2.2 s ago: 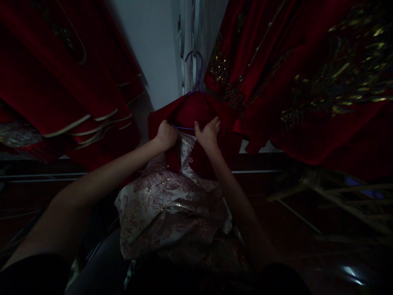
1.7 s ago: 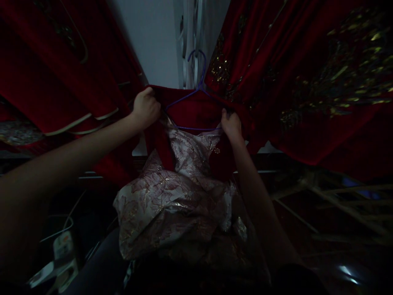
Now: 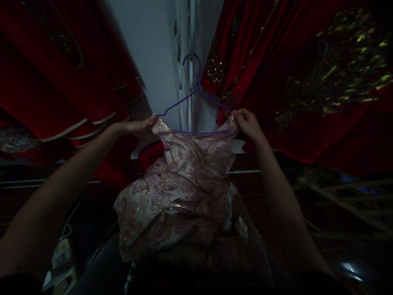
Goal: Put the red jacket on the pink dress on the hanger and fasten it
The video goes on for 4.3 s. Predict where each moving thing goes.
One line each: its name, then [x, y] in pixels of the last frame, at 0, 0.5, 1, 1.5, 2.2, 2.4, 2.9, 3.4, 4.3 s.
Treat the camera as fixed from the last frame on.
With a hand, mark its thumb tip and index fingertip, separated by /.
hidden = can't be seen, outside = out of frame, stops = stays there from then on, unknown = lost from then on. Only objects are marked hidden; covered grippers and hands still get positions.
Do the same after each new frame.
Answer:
pink brocade dress: [182, 195] [182, 194] [182, 198] [186, 199] [186, 201] [186, 202] [188, 201] [185, 200] [179, 199]
left hand: [153, 116]/[157, 132] [158, 119]/[158, 117] [153, 127]/[150, 134] [166, 141]/[167, 140] [197, 154]/[197, 151] [197, 156]/[197, 153] [199, 156]/[198, 154] [173, 118]/[173, 122] [152, 118]/[154, 119]
right hand: [234, 111]/[233, 116] [236, 113]/[234, 115] [246, 132]/[244, 134] [244, 139]/[242, 140] [251, 138]/[249, 139] [258, 137]/[253, 138] [245, 119]/[242, 122] [231, 112]/[234, 116] [230, 111]/[235, 115]

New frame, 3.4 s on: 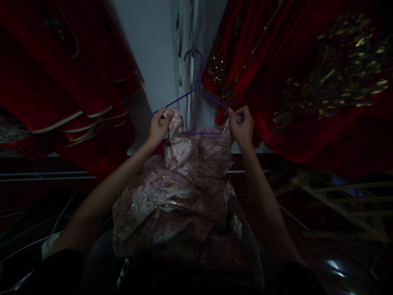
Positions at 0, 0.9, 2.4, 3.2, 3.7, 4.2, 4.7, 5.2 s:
red jacket: [156, 151] [156, 151] [156, 151] [156, 151] [153, 148] [148, 150] [137, 145] [153, 132]
left hand: [172, 114]/[172, 118] [150, 114]/[152, 115] [150, 133]/[148, 132] [144, 109]/[150, 118] [155, 153]/[156, 147] [144, 156]/[144, 152] [145, 120]/[142, 121] [178, 94]/[175, 94]
right hand: [231, 111]/[233, 115] [230, 110]/[234, 115] [230, 110]/[233, 114] [231, 110]/[233, 115] [229, 111]/[233, 116] [229, 111]/[233, 116] [229, 111]/[233, 116] [223, 109]/[231, 120]

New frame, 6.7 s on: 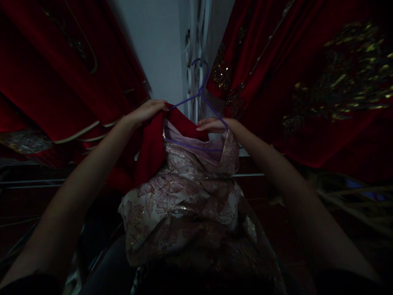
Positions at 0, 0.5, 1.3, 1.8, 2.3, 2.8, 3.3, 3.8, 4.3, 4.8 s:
red jacket: [157, 138] [189, 121] [196, 125] [199, 126] [204, 125] [200, 124] [200, 128] stops
left hand: [166, 107]/[168, 109] [170, 117]/[168, 121] [174, 122]/[173, 125] [176, 123]/[176, 126] [179, 124]/[178, 125] [187, 134]/[186, 130] [195, 143]/[192, 136] [195, 145]/[194, 141] [200, 147]/[200, 146] [202, 145]/[201, 144]
right hand: [196, 130]/[195, 130] [227, 113]/[226, 109] [274, 139]/[264, 128] [250, 128]/[255, 127] [199, 142]/[200, 140] [215, 137]/[213, 131] [200, 142]/[201, 136] [201, 143]/[200, 137] [204, 141]/[198, 135] [202, 143]/[200, 133]

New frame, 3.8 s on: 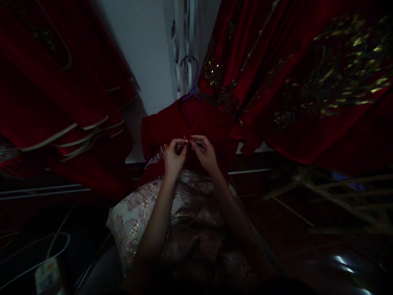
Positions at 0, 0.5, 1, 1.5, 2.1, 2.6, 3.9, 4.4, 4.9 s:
left hand: [187, 146]/[186, 142] [192, 148]/[193, 147] [194, 146]/[193, 145] [194, 144]/[196, 144] [188, 149]/[189, 143] [170, 156]/[162, 148] [170, 151]/[168, 146] [170, 151]/[169, 149] [163, 159]/[162, 157]
right hand: [193, 144]/[191, 138] [196, 142]/[190, 135] [194, 143]/[191, 133] [193, 141]/[194, 130] [198, 158]/[199, 143] [192, 166]/[197, 158] [174, 149]/[172, 148] [173, 147]/[171, 147] [193, 161]/[190, 160]

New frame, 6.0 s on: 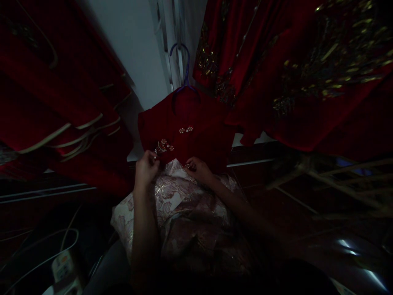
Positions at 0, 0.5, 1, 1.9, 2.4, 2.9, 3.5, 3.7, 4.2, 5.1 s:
left hand: [159, 161]/[158, 159] [163, 167]/[162, 161] [176, 172]/[176, 165] [178, 170]/[178, 169] [176, 168]/[178, 168] [178, 170]/[176, 166] stops

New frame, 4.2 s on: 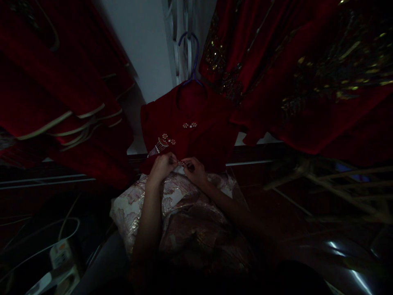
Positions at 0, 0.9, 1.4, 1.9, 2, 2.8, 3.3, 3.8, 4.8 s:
red jacket: [190, 129] [190, 129] [190, 129] [190, 129] [191, 129] [192, 129] [194, 131] [196, 131] [192, 105]
left hand: [179, 163]/[177, 162] [180, 163]/[176, 164] [181, 162]/[177, 163] [169, 143]/[170, 141] [169, 142]/[169, 139] [188, 132]/[182, 125] [192, 130]/[192, 126] [190, 126]/[193, 127] unknown
right hand: [186, 167]/[183, 162] [185, 167]/[182, 162] [185, 167]/[183, 161] [186, 169]/[185, 163] [186, 170]/[185, 164] [187, 172]/[187, 166] [187, 172]/[186, 166] [191, 154]/[194, 147] [216, 100]/[225, 106]

